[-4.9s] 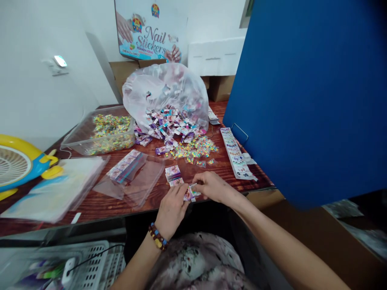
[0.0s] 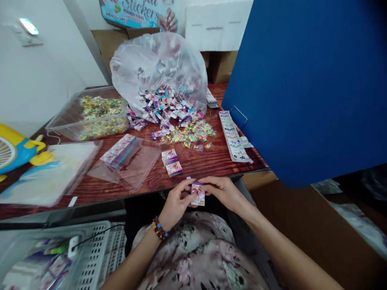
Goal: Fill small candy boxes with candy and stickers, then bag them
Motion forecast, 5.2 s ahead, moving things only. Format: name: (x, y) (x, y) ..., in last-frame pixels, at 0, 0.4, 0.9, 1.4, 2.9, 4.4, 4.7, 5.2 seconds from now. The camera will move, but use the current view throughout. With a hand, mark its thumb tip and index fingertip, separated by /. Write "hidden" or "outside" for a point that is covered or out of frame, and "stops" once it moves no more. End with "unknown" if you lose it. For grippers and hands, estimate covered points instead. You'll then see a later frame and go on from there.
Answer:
small purple candy box: (198, 194) (198, 195) (200, 197) (191, 198) (190, 196) (177, 169) (173, 167) (173, 168)
left hand: (198, 194)/(196, 180) (199, 195)/(197, 182) (200, 195)/(198, 185) (192, 188)/(197, 185) (191, 190)/(197, 186) unknown
right hand: (202, 187)/(195, 184) (202, 189)/(197, 185) (202, 191)/(199, 189) (199, 193)/(198, 193) (194, 192)/(197, 193) (183, 168)/(183, 167) (180, 164)/(181, 162) (181, 173)/(178, 162)

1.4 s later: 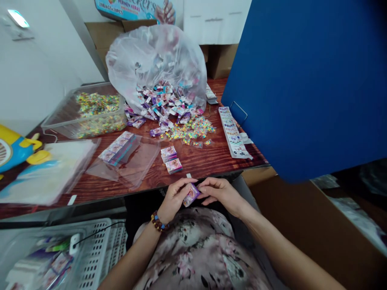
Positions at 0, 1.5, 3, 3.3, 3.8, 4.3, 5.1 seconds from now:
small purple candy box: (191, 195) (191, 193) (175, 165) (170, 163) (169, 164) (169, 165) (124, 167)
stack of candy boxes: (174, 166) (174, 166) (174, 166) (172, 166) (172, 168) (172, 167) (128, 170)
right hand: (200, 190)/(198, 190) (194, 189)/(198, 190) (183, 165)/(183, 164) (180, 162)/(181, 160) (180, 170)/(178, 159) (180, 172)/(178, 161) (138, 174)/(138, 167)

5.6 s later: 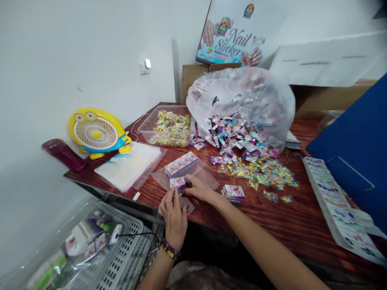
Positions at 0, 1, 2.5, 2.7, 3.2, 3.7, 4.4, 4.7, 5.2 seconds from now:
small purple candy box: (177, 182) (167, 181) (160, 175) stops
stack of candy boxes: (178, 185) (168, 185) (161, 178) stops
stack of candy boxes: (233, 193) (233, 193) (233, 193) (233, 193) (233, 193) (233, 195) (194, 169) (195, 167) (197, 166)
left hand: (183, 204)/(177, 188) (175, 203)/(178, 205) (174, 205)/(177, 208) (174, 205)/(177, 209) (170, 206)/(168, 204) (193, 196)/(195, 193) (192, 185)/(193, 171) stops
right hand: (184, 190)/(180, 184) (171, 192)/(176, 184) (172, 190)/(161, 188) (170, 188)/(161, 186) (229, 193)/(226, 175) (239, 201)/(231, 187) (196, 177)/(200, 169) (197, 175)/(201, 170) (199, 180)/(197, 178)

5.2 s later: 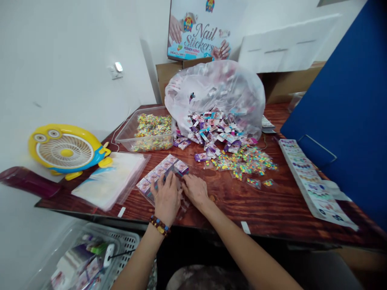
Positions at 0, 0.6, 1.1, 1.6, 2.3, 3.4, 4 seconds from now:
nail sticker strip: hidden hidden hidden (319, 180) (323, 181) (310, 196) (266, 217)
left hand: (178, 189)/(176, 175) (177, 188)/(176, 175) (178, 186)/(177, 174) (177, 187)/(178, 176) (249, 234)/(259, 228) (271, 198)/(266, 188) (256, 205)/(256, 205)
right hand: (185, 182)/(183, 180) (185, 179)/(181, 177) (187, 180)/(183, 174) (191, 182)/(187, 178) (310, 173)/(300, 166) (298, 164)/(298, 172) (264, 206)/(256, 200)

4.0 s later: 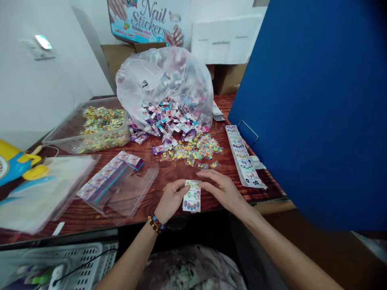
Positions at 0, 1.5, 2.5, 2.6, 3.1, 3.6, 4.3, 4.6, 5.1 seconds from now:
nail sticker strip: (192, 197) (187, 185) (201, 172) (205, 174) (207, 176) (207, 175) (211, 174) (210, 174) (198, 175)
small clear candy packet: hidden (195, 179) (198, 173) (202, 176) (204, 181) (203, 181) (205, 177) (205, 177) (193, 177)
left hand: (193, 187)/(196, 186) (186, 183)/(183, 181) (180, 164)/(181, 163) (170, 153)/(171, 151) (173, 129)/(174, 129) (185, 125)/(192, 125) (178, 184)/(185, 176) (193, 187)/(186, 168) (183, 188)/(184, 176)
right hand: (199, 186)/(194, 182) (200, 174)/(201, 176) (202, 173)/(203, 177) (206, 174)/(207, 178) (208, 177)/(210, 183) (210, 178)/(211, 184) (211, 175)/(211, 179) (211, 174)/(211, 179) (198, 175)/(197, 180)

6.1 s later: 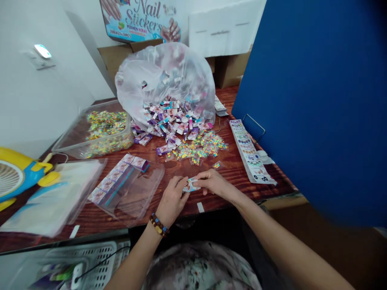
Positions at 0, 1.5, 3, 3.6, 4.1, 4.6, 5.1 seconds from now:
small blue candy box: (190, 185) (191, 189) (198, 202) (199, 203) (201, 208) (191, 179) (182, 172)
left hand: (187, 190)/(190, 177) (190, 191)/(191, 180) (197, 202)/(191, 191) (199, 203)/(195, 190) (201, 206)/(201, 198) (189, 186)/(192, 173) (180, 176)/(179, 163)
right hand: (194, 183)/(193, 185) (195, 186)/(191, 185) (200, 190)/(196, 189) (202, 195)/(195, 195) (206, 200)/(202, 202) (238, 163)/(232, 161) (246, 147)/(241, 143)

